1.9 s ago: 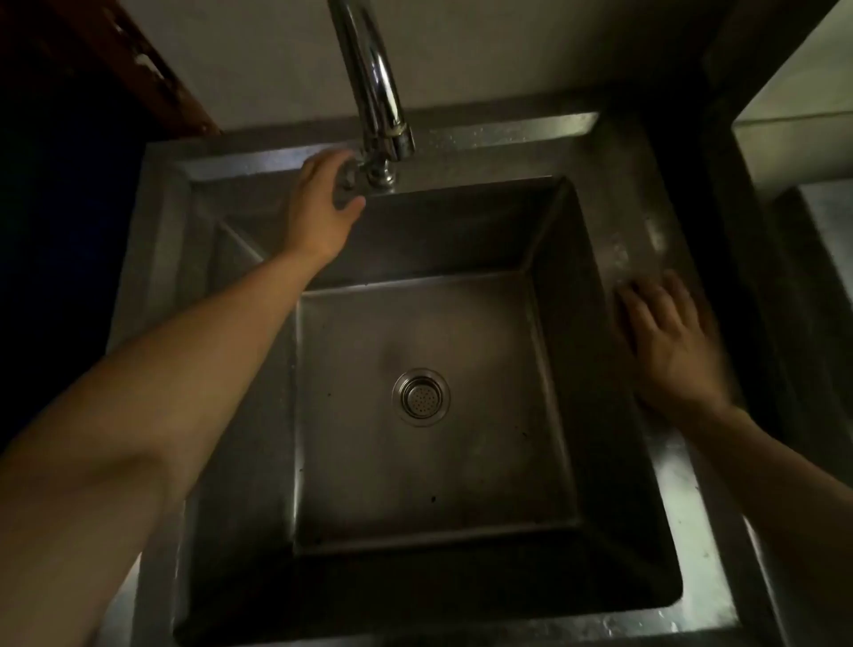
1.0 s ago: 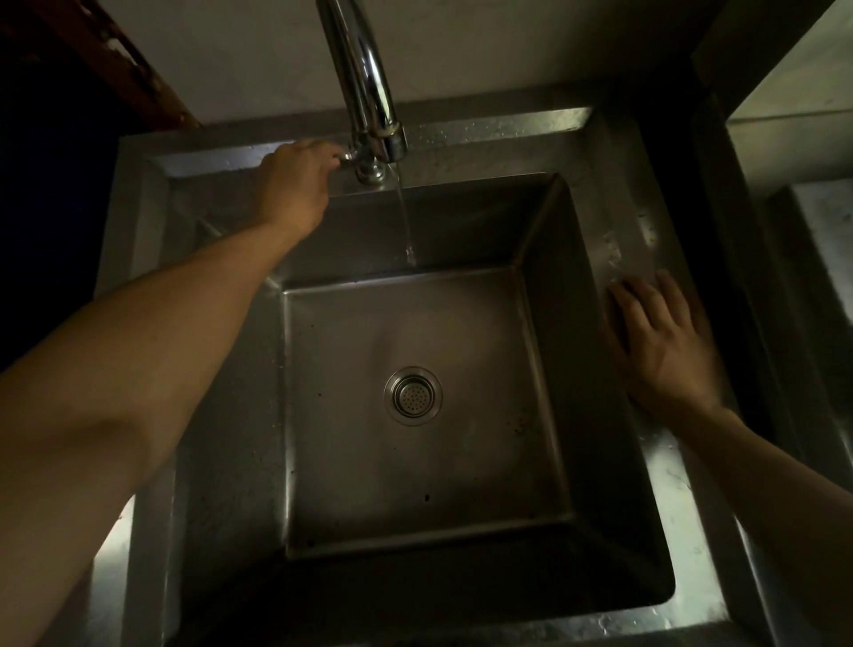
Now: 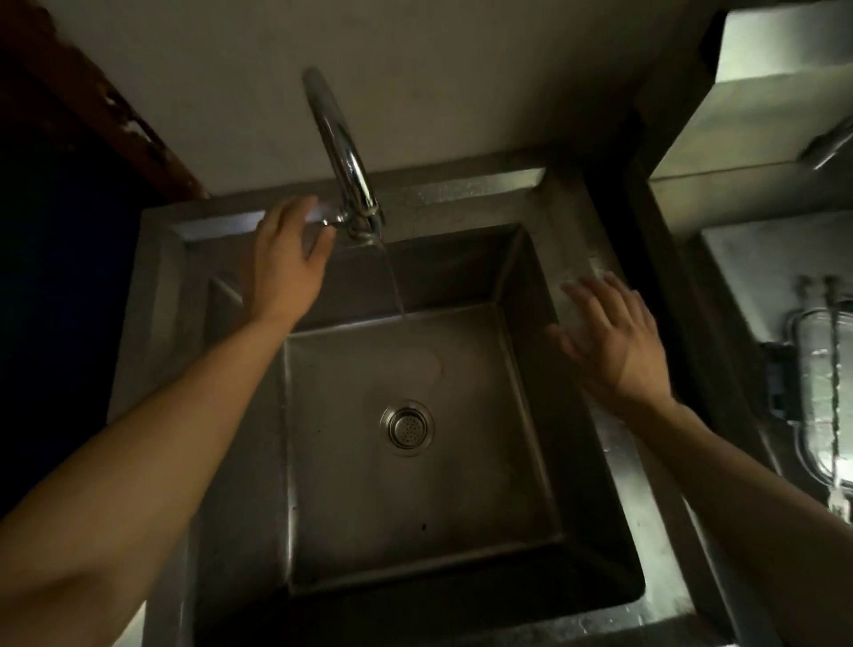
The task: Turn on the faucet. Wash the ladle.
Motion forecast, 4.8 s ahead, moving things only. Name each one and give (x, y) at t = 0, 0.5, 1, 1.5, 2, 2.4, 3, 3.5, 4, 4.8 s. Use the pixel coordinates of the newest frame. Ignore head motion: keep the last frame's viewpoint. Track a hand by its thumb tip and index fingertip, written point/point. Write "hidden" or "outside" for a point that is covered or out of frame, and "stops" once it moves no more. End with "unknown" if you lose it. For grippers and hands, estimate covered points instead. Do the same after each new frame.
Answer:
long twisted metal bar spoon with fork end: (836, 400) (836, 400) (836, 400) (836, 400) outside (841, 404) (758, 294) (407, 343) (349, 374) (358, 330)
left hand: (327, 228)/(314, 201) (280, 12)/outside unknown
right hand: (553, 326)/(570, 280) (610, 7)/outside unknown

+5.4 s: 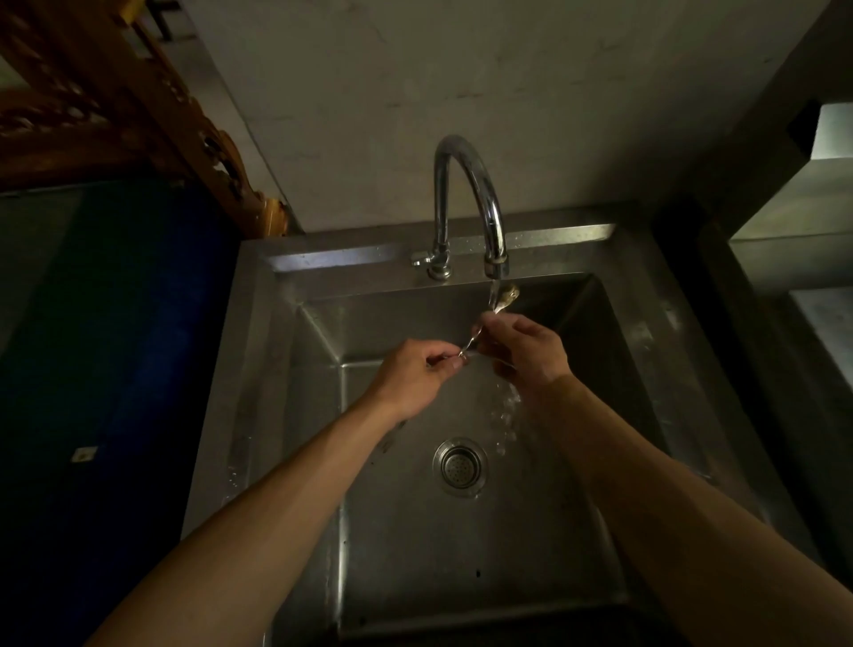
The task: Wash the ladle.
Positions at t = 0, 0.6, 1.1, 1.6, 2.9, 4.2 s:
left hand: (461, 357)/(468, 357) (454, 358)/(461, 356) (457, 361)/(465, 359) (457, 365)/(463, 365) (443, 372)/(451, 371) (449, 377)/(448, 370)

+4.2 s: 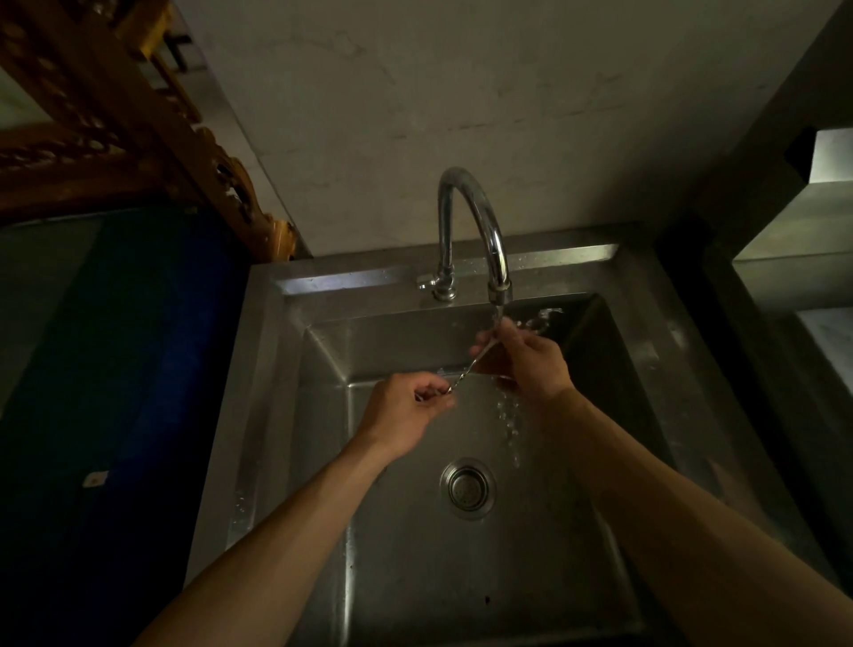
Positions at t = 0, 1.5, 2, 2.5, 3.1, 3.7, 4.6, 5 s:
long twisted metal bar spoon with fork end: (449, 391) (486, 342) (472, 370) (430, 383) (451, 378) (466, 378) (454, 389) (433, 368)
left hand: (455, 400)/(453, 394) (494, 345)/(493, 346) (477, 375)/(474, 373) (438, 391)/(436, 387) (460, 382)/(458, 382) (474, 384)/(471, 382) (463, 386)/(458, 387) (418, 364)/(424, 362)
right hand: (490, 328)/(477, 334) (493, 327)/(488, 321) (506, 312)/(508, 303) (484, 324)/(477, 318) (471, 342)/(470, 344) (522, 311)/(518, 314) (515, 321)/(507, 323) (499, 377)/(492, 366)

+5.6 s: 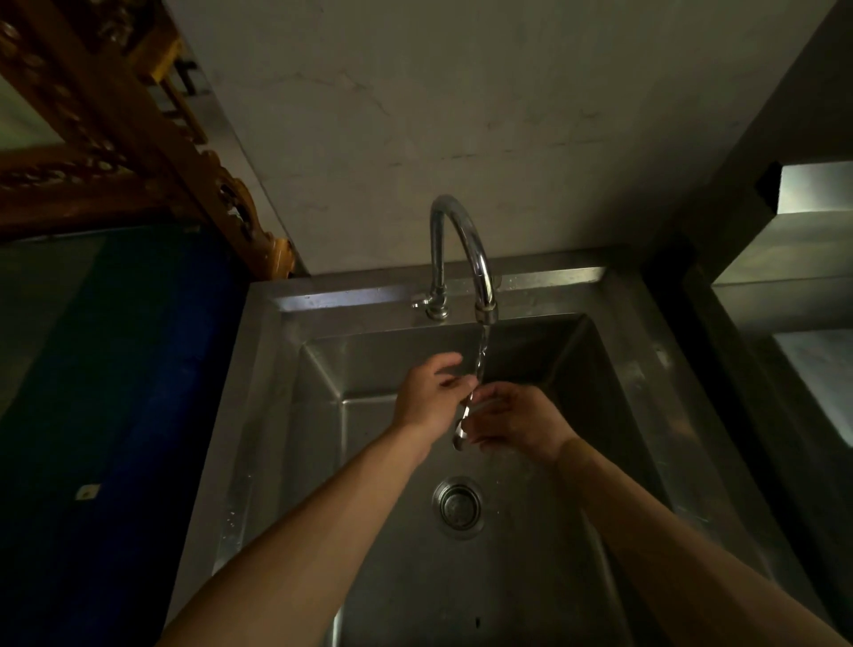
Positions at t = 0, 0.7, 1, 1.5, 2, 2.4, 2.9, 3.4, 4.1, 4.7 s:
long twisted metal bar spoon with fork end: (475, 379) (481, 364) (466, 381) (459, 403) (446, 409) (443, 414) (438, 426) (436, 425) (441, 419) (442, 407)
left hand: (476, 378)/(467, 357) (473, 382)/(479, 390) (457, 401)/(461, 411) (451, 424)/(451, 435) (437, 426)/(436, 436) (433, 435)/(431, 446) (427, 451)/(427, 467) (425, 449)/(425, 461) (433, 450)/(424, 447) (439, 429)/(431, 426)
right hand: (468, 431)/(468, 407) (494, 344)/(488, 346) (495, 335)/(486, 335) (488, 348)/(483, 354) (478, 345)/(474, 353) (482, 344)/(478, 354) (479, 350)/(472, 354) (476, 345)/(476, 338) (485, 331)/(475, 338) (470, 343)/(464, 340)

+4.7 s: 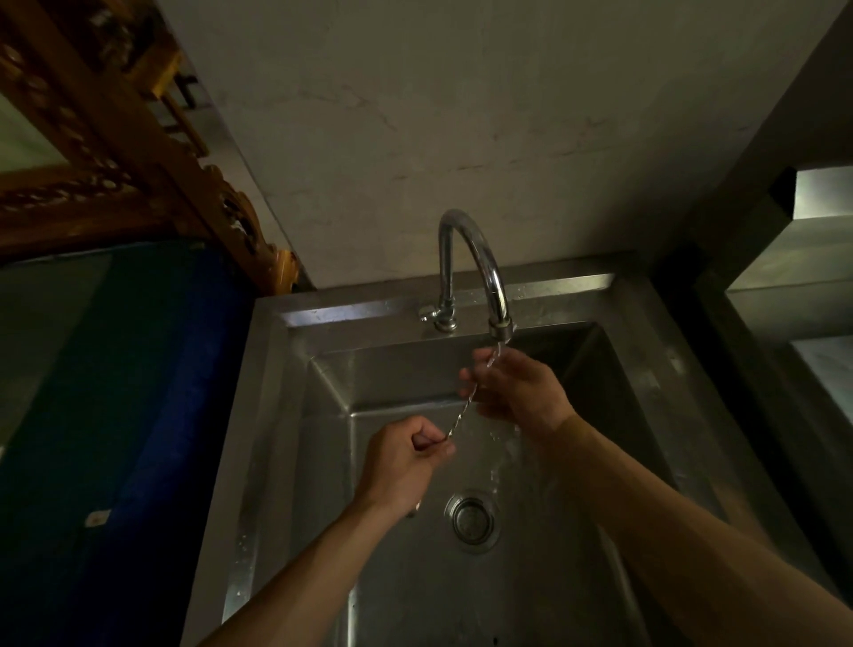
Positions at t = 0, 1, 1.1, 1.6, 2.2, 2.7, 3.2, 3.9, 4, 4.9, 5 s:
long twisted metal bar spoon with fork end: (457, 424) (472, 423) (465, 424) (450, 436) (472, 379) (580, 326) (596, 337) (541, 357) (519, 361) (426, 401) (424, 404)
left hand: (454, 446)/(446, 445) (466, 440)/(460, 443) (459, 449)/(453, 452) (445, 460)/(439, 462) (484, 379)/(483, 381) (499, 359)/(498, 346) (507, 374)/(503, 356) (509, 371)/(507, 359) (503, 371)/(504, 362) (417, 414)/(417, 406) (416, 414)/(417, 408)
right hand: (484, 358)/(477, 355) (514, 336)/(501, 343) (499, 344)/(494, 346) (490, 350)/(479, 350) (495, 360)/(493, 353) (593, 317)/(583, 314) (605, 328)/(598, 323) (548, 346)/(543, 342) (523, 355)/(518, 349) (508, 346)/(494, 351) (509, 347)/(494, 351)

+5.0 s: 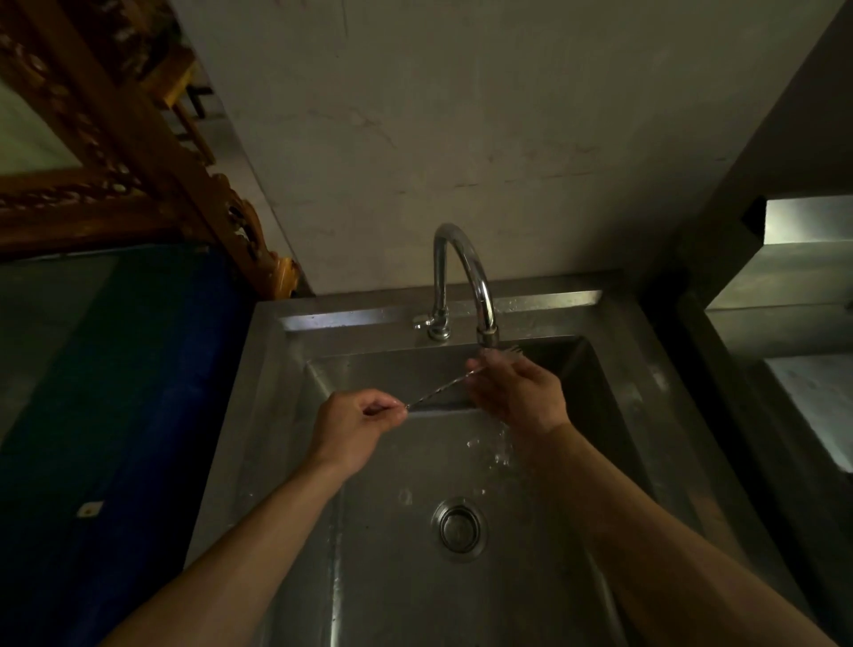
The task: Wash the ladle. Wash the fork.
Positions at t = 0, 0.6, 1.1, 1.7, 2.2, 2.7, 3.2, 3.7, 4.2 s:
long twisted metal bar spoon with fork end: (413, 404) (419, 413) (494, 354) (584, 340) (470, 452) (462, 584) (468, 604) (465, 608) hidden
left hand: (406, 416)/(407, 409) (408, 430)/(406, 422) (480, 368)/(479, 360) (483, 376)/(484, 366) (391, 466)/(395, 457) (401, 587)/(394, 588) (398, 600)/(396, 603) (431, 534)/(427, 528) (580, 423)/(548, 325)
right hand: (496, 354)/(482, 357) (490, 352)/(475, 360) (504, 350)/(498, 350) (582, 342)/(580, 324) (557, 434)/(554, 431) (524, 583)/(530, 575) (528, 592)/(525, 586) (540, 512)/(539, 521) (631, 431)/(659, 328)

